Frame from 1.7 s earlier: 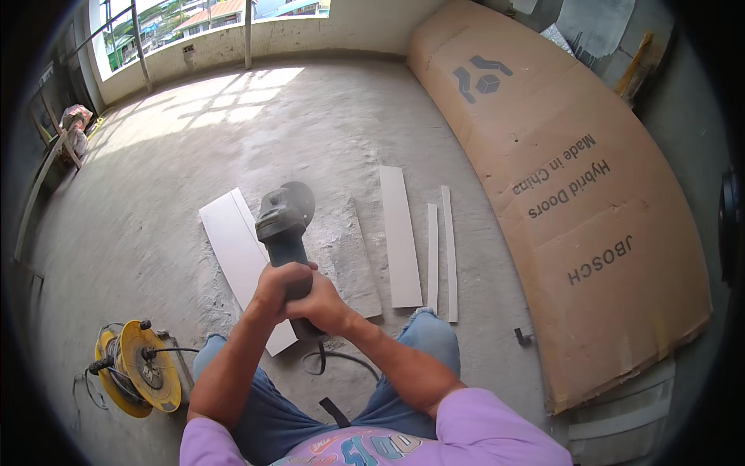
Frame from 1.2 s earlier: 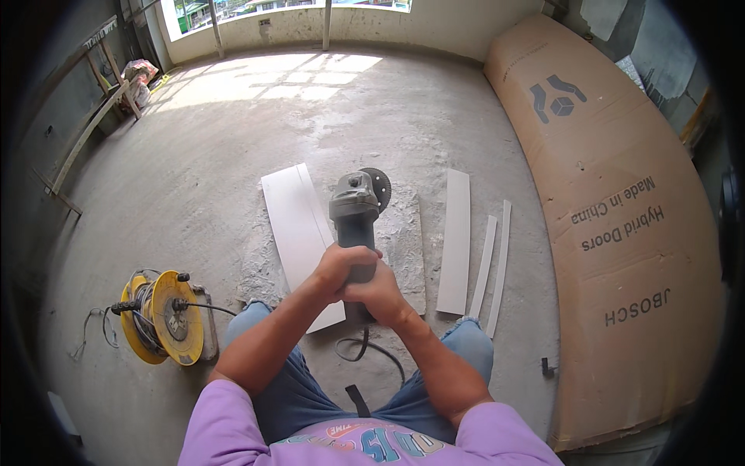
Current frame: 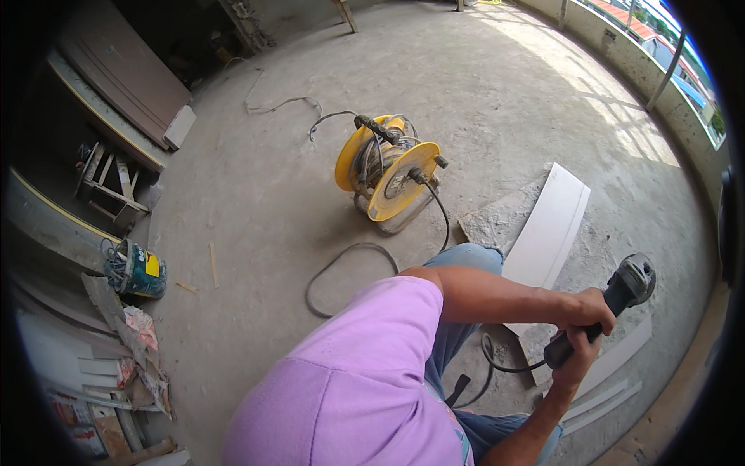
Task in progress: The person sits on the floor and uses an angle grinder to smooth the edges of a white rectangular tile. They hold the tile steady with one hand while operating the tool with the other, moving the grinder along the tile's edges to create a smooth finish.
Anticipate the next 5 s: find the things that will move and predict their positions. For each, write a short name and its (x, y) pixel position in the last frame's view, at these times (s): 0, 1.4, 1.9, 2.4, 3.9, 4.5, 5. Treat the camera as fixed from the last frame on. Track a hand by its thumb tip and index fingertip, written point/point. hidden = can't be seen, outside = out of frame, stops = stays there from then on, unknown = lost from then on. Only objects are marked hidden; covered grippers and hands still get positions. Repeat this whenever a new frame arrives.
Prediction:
dark corded angle grinder: (612, 299) (611, 303) (609, 314) (597, 312) (588, 302) (557, 295) (557, 289)
left hand: (607, 330)/(601, 325) (602, 333)/(600, 323) (599, 344)/(600, 333) (593, 335)/(588, 336) (577, 345)/(576, 326) (558, 338)/(555, 318) (554, 332)/(548, 314)
right hand: (576, 326)/(578, 313) (576, 330)/(573, 319) (562, 339)/(570, 325) (560, 332)/(567, 317) (537, 343)/(549, 318) (511, 342)/(521, 318) (512, 342)/(519, 313)

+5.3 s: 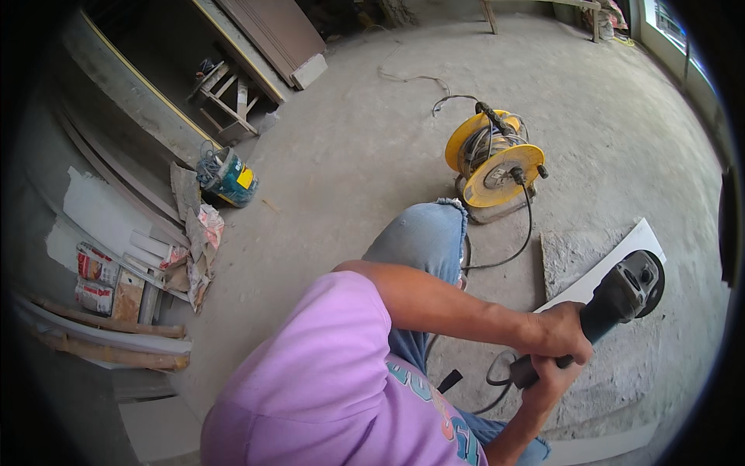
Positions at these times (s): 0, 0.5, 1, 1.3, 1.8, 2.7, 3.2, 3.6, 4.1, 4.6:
left hand: (580, 358)/(582, 338) (582, 360)/(584, 344) (580, 365)/(584, 348) stops

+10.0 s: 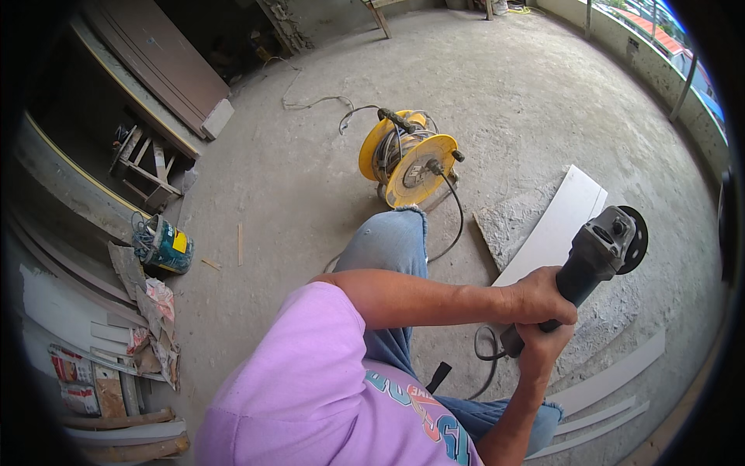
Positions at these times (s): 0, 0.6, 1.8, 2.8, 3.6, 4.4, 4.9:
dark corded angle grinder: (576, 280) (577, 283) (570, 274) (555, 257) (549, 261) (576, 275) (585, 285)
left hand: (571, 319)/(570, 298) (571, 323)/(571, 303) (563, 317)/(566, 300) (560, 296)/(566, 284) (560, 300)/(569, 283) (575, 319)/(592, 289) (578, 327)/(608, 300)
right hand: (521, 314)/(542, 300) (522, 319)/(542, 303) (513, 312)/(538, 295) (519, 299)/(551, 293) (527, 308)/(557, 294) (558, 322)/(583, 302) (569, 326)/(591, 319)

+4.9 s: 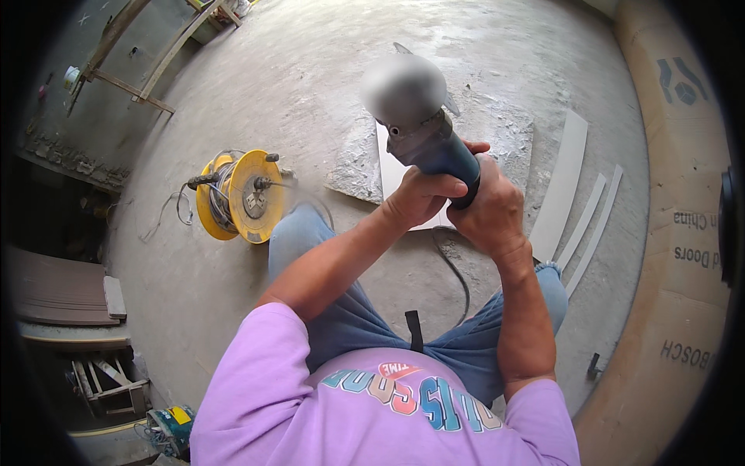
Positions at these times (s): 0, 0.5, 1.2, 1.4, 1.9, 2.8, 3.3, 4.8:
dark corded angle grinder: (435, 153) (420, 147) (412, 146) (411, 146) (410, 145) (410, 146) (409, 145) (430, 146)
left hand: (461, 189)/(470, 142) (442, 166)/(451, 161) (435, 167)/(446, 168) (437, 169)/(445, 172) (431, 167)/(441, 171) (430, 167)/(444, 169) (430, 166)/(444, 167) (450, 164)/(452, 159)
right hand: (461, 194)/(473, 170) (418, 205)/(444, 171) (412, 209)/(441, 174) (417, 208)/(443, 174) (412, 207)/(441, 175) (421, 206)/(441, 183) (421, 205)/(441, 179) (426, 198)/(449, 172)

